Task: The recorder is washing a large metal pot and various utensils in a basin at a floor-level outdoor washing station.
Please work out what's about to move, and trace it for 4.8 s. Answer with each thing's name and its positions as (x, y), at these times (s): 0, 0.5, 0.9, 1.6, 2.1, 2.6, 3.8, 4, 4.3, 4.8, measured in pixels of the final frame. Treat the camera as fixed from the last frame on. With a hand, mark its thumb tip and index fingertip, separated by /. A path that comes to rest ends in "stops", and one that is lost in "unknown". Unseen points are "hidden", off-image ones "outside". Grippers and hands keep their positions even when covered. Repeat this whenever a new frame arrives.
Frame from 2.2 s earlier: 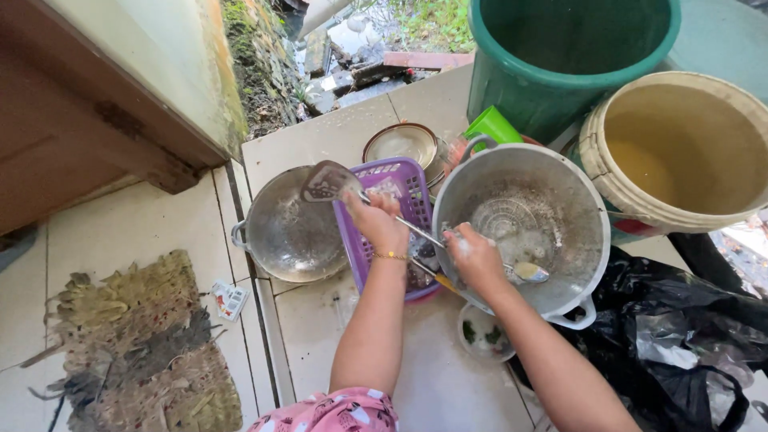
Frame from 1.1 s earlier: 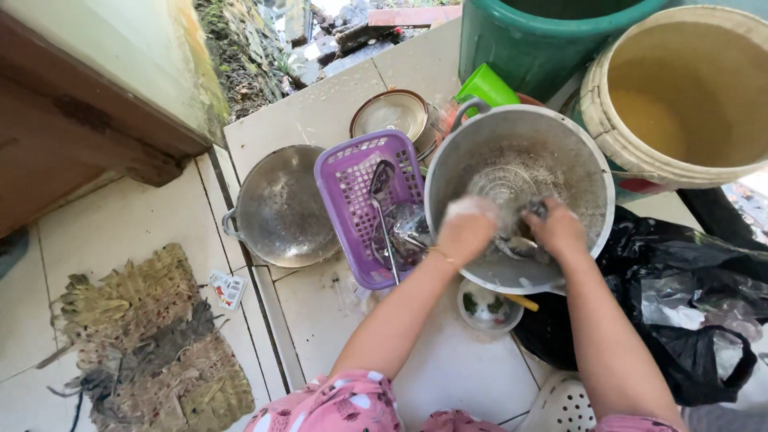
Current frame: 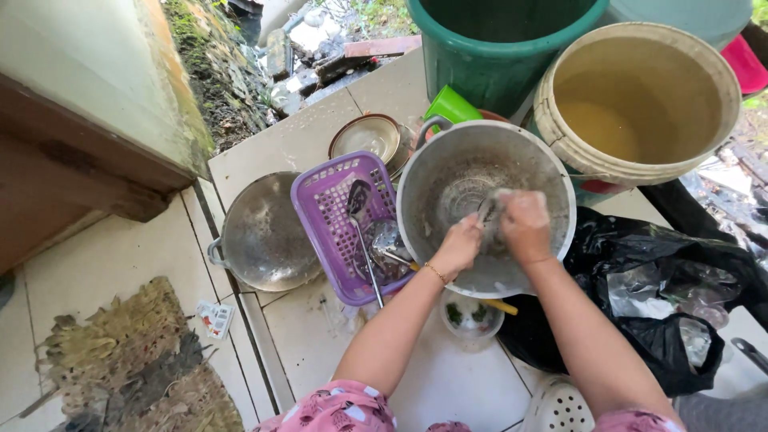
metal spoon: (486, 212) (480, 226) (484, 223) (450, 212) (449, 198) (436, 214) (467, 226) (457, 222) (351, 222) (342, 249)
gray steel wool scrubber: (504, 206) (493, 203) (499, 205) (502, 207) (558, 199) (487, 216) (490, 206) (496, 198) (567, 197) (570, 204)
left hand: (481, 221)/(486, 227) (479, 223)/(485, 230) (474, 223)/(480, 234) (439, 203)/(443, 213) (413, 195)/(421, 199) (426, 190)/(428, 190) (468, 231)/(473, 229) (454, 240)/(457, 243) (359, 223)/(360, 219) (402, 214)/(402, 217)
right hand: (501, 215)/(493, 204) (492, 207)/(487, 196) (486, 204)/(481, 206) (497, 204)/(497, 203) (540, 202)/(543, 195) (473, 223)/(484, 207) (486, 197)/(483, 191) (487, 197)/(487, 192) (549, 188)/(557, 187) (559, 205)/(574, 203)

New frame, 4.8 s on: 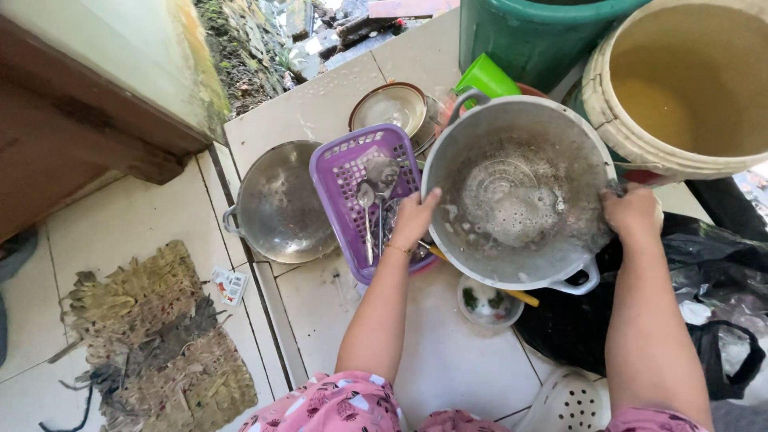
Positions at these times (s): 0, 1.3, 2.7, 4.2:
large metal pot: (520, 192) (504, 169) (519, 194) (513, 186)
gray steel wool scrubber: (614, 191) (480, 288) (550, 218) (449, 203)
left hand: (431, 189)/(430, 192) (425, 198)/(422, 181) (468, 261)/(443, 295) (422, 188)/(418, 182)
right hand: (603, 191)/(619, 190) (490, 305)/(478, 291) (543, 232)/(538, 203) (453, 208)/(447, 183)

